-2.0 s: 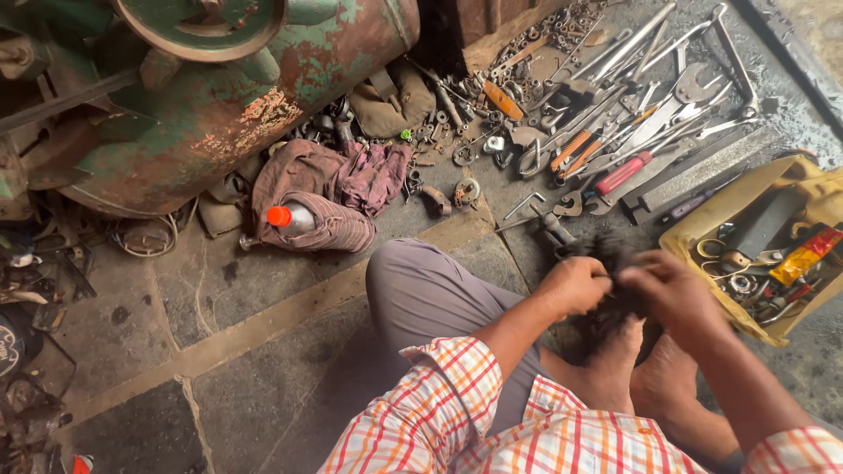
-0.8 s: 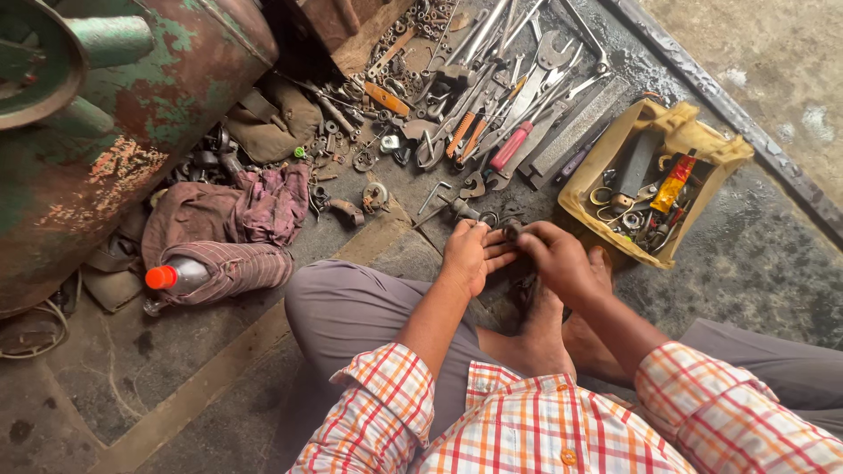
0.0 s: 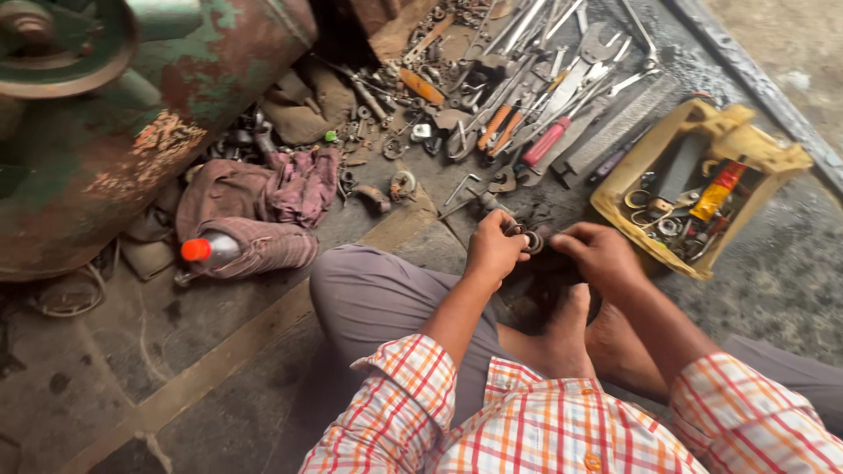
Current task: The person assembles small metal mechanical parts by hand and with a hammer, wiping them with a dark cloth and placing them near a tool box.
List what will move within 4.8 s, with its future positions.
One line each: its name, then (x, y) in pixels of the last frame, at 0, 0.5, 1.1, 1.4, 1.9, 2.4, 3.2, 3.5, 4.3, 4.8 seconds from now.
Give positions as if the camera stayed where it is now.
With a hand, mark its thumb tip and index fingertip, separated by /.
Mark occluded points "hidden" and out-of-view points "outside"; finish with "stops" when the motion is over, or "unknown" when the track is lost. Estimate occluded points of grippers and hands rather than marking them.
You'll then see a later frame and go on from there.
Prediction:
dark cloth: (548, 273) (595, 225) (557, 228) (566, 222) (573, 230) (578, 234) (553, 275) (545, 261) (561, 279) (557, 290)
small metal ring: (531, 242) (523, 231) (511, 230) (508, 237) (501, 249) (495, 260) stops
purple-handled screwdriver: (610, 163) (610, 163) (610, 163) (610, 163) (610, 163) (610, 163) (610, 163) (619, 159) (554, 128) (554, 128)
left hand: (525, 238)/(517, 230) (515, 230)/(506, 219) (525, 237)/(514, 231) (495, 249)/(495, 245) (508, 237)/(501, 224) (564, 263)/(561, 262) (543, 294)/(538, 290) (530, 280)/(522, 271) (562, 270)/(550, 264) (555, 270)/(542, 264)
right hand: (556, 241)/(557, 245) (619, 225)/(606, 213) (552, 250)/(546, 245) (573, 237)/(563, 246) (590, 233)/(579, 233) (572, 249)/(563, 245) (654, 197)/(658, 195) (587, 207)/(586, 195) (588, 214)/(599, 198) (575, 264)/(576, 261)

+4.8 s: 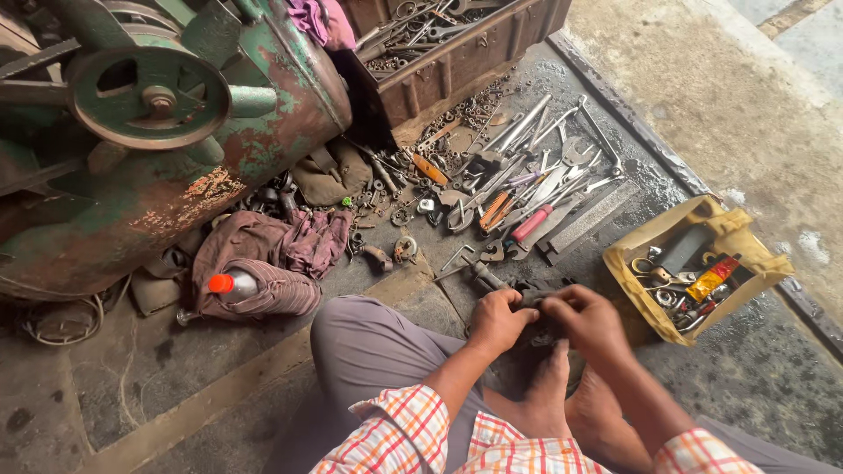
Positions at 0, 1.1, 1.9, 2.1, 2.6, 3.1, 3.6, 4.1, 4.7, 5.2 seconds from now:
dark cloth: (537, 332) (540, 338) (549, 340) (550, 338) (534, 347) (559, 348) (534, 337) (554, 306) (529, 316) (528, 319)
small metal ring: hidden hidden (544, 303) (547, 300) (550, 301) (554, 303) (537, 297) (521, 292) hidden hidden
left hand: (534, 313)/(524, 309) (545, 306)/(536, 305) (554, 317)/(551, 293) (546, 306)/(547, 293) (544, 302)/(548, 314) (550, 315)/(549, 297) (537, 294)/(542, 304) (528, 297)/(525, 291) (530, 296)/(525, 292) (532, 291)/(528, 286)
right hand: (551, 309)/(553, 307) (560, 301)/(557, 294) (558, 305)/(551, 306) (557, 305)/(552, 306) (550, 317)/(555, 307) (564, 312)/(561, 315) (548, 315)/(539, 305) (576, 278)/(571, 278) (535, 301)/(539, 291) (536, 296)/(540, 287)

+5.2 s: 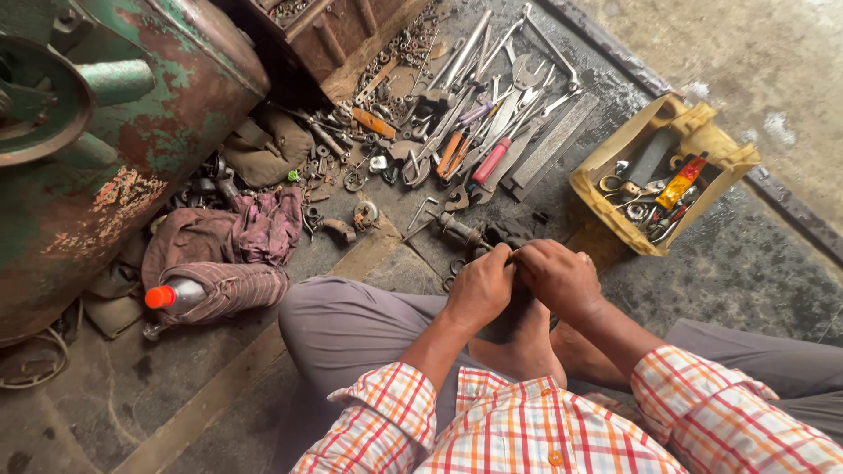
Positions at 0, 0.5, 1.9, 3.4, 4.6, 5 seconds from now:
dark cloth: (514, 292) (582, 263) (575, 262) (550, 289) (553, 289) (561, 309)
small metal ring: (449, 284) (449, 284) (540, 262) (532, 258) (537, 267) (544, 266)
left hand: (513, 262)/(508, 257) (440, 252)/(435, 251) (548, 270)/(545, 265) (521, 252)/(539, 261) (534, 278)/(530, 271) (539, 272)/(535, 268)
right hand: (519, 265)/(522, 254) (649, 247)/(647, 245) (557, 267)/(555, 255) (556, 283)/(544, 264) (545, 287)/(544, 269) (547, 267)/(546, 268)

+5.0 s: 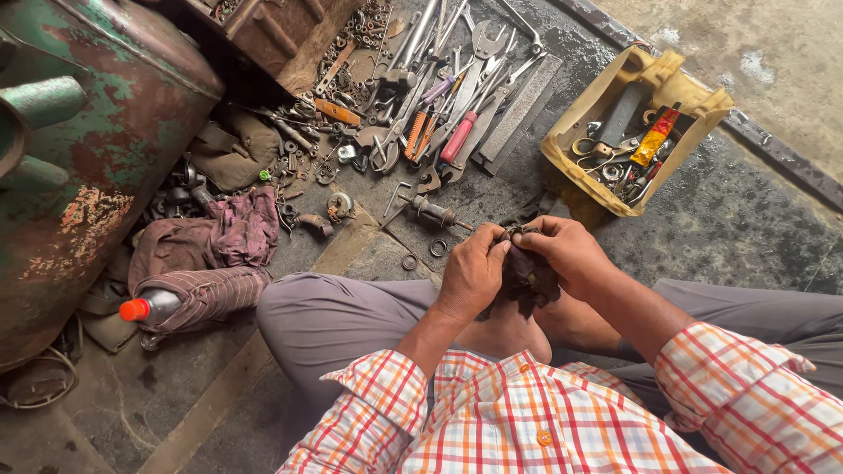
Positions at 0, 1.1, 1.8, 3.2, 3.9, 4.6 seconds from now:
dark cloth: (526, 278) (559, 249) (667, 236) stops
ball-peen hammer: (394, 84) (394, 84) (394, 84) (400, 44) (554, 76) (504, 112)
small metal ring: (437, 248) (437, 248) hidden (380, 160) (444, 95) hidden
left hand: (506, 242)/(503, 237) (433, 248)/(435, 245) (439, 236)/(443, 230) (405, 201)/(398, 196) (464, 145)/(460, 144) (499, 126)/(495, 123)
right hand: (519, 236)/(519, 236) (594, 248)/(590, 227) (534, 195)/(531, 165) (398, 54)/(402, 46) (549, 124)/(558, 133) (521, 143)/(530, 132)

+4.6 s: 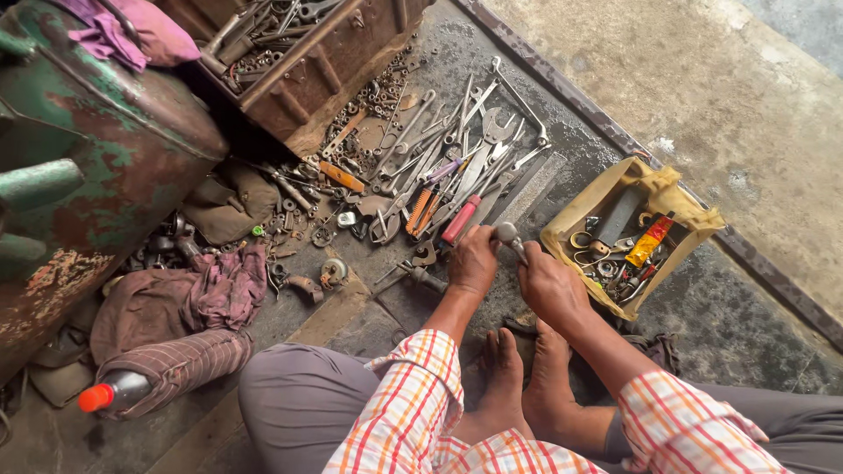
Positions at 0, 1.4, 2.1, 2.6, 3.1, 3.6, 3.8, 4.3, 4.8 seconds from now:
ball-peen hammer: (506, 236) (519, 210) (530, 218) (528, 223) (547, 214) (530, 206) (513, 215) stops
small metal ring: hidden (492, 229) (494, 233) (507, 241) (520, 249) (496, 228) stops
left hand: (499, 238)/(495, 234) (492, 237)/(488, 231) (492, 237)/(487, 229) (494, 236)/(488, 231) (519, 257)/(516, 248) (495, 234)/(492, 228) stops
right hand: (520, 263)/(529, 253) (520, 246)/(529, 239) (527, 253)/(538, 247) (532, 261)/(543, 245) (527, 253)/(532, 259) (530, 245)/(539, 234) (523, 249)/(529, 235) (524, 247)/(530, 238) (525, 246)/(532, 243)

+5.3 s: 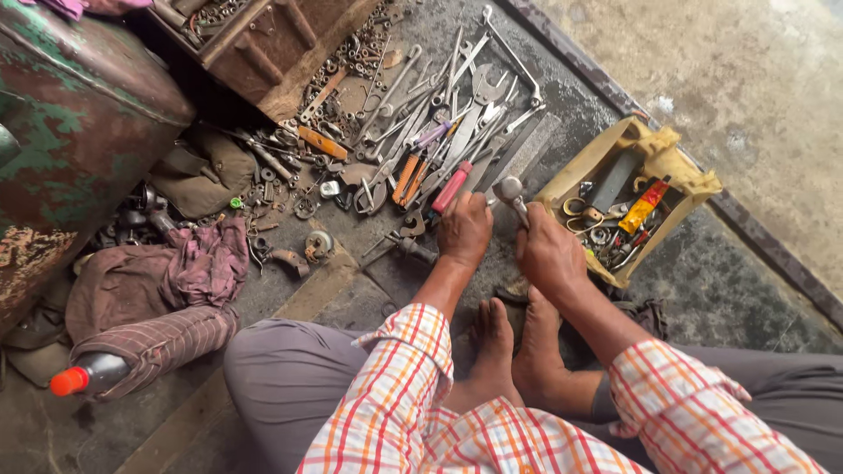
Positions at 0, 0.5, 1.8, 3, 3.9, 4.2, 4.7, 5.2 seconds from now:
ball-peen hammer: (508, 190) (509, 200) (503, 202) (505, 200) (519, 197) (520, 193) (517, 194) (527, 246)
small metal ring: (490, 201) (491, 204) (480, 206) (477, 204) (485, 203) (487, 203) (482, 201) (478, 235)
left hand: (489, 207)/(481, 207) (489, 207)/(481, 207) (482, 206)/(479, 203) (479, 204)/(474, 202) (485, 206)/(479, 203) (487, 206)/(482, 203) (484, 204)/(478, 203) (478, 244)/(472, 235)
right hand: (520, 231)/(529, 220) (520, 228)/(526, 218) (517, 228)/(525, 221) (519, 231)/(528, 224) (522, 231)/(533, 225) (523, 225)/(536, 218) (524, 229)/(534, 222) (538, 274)/(545, 272)

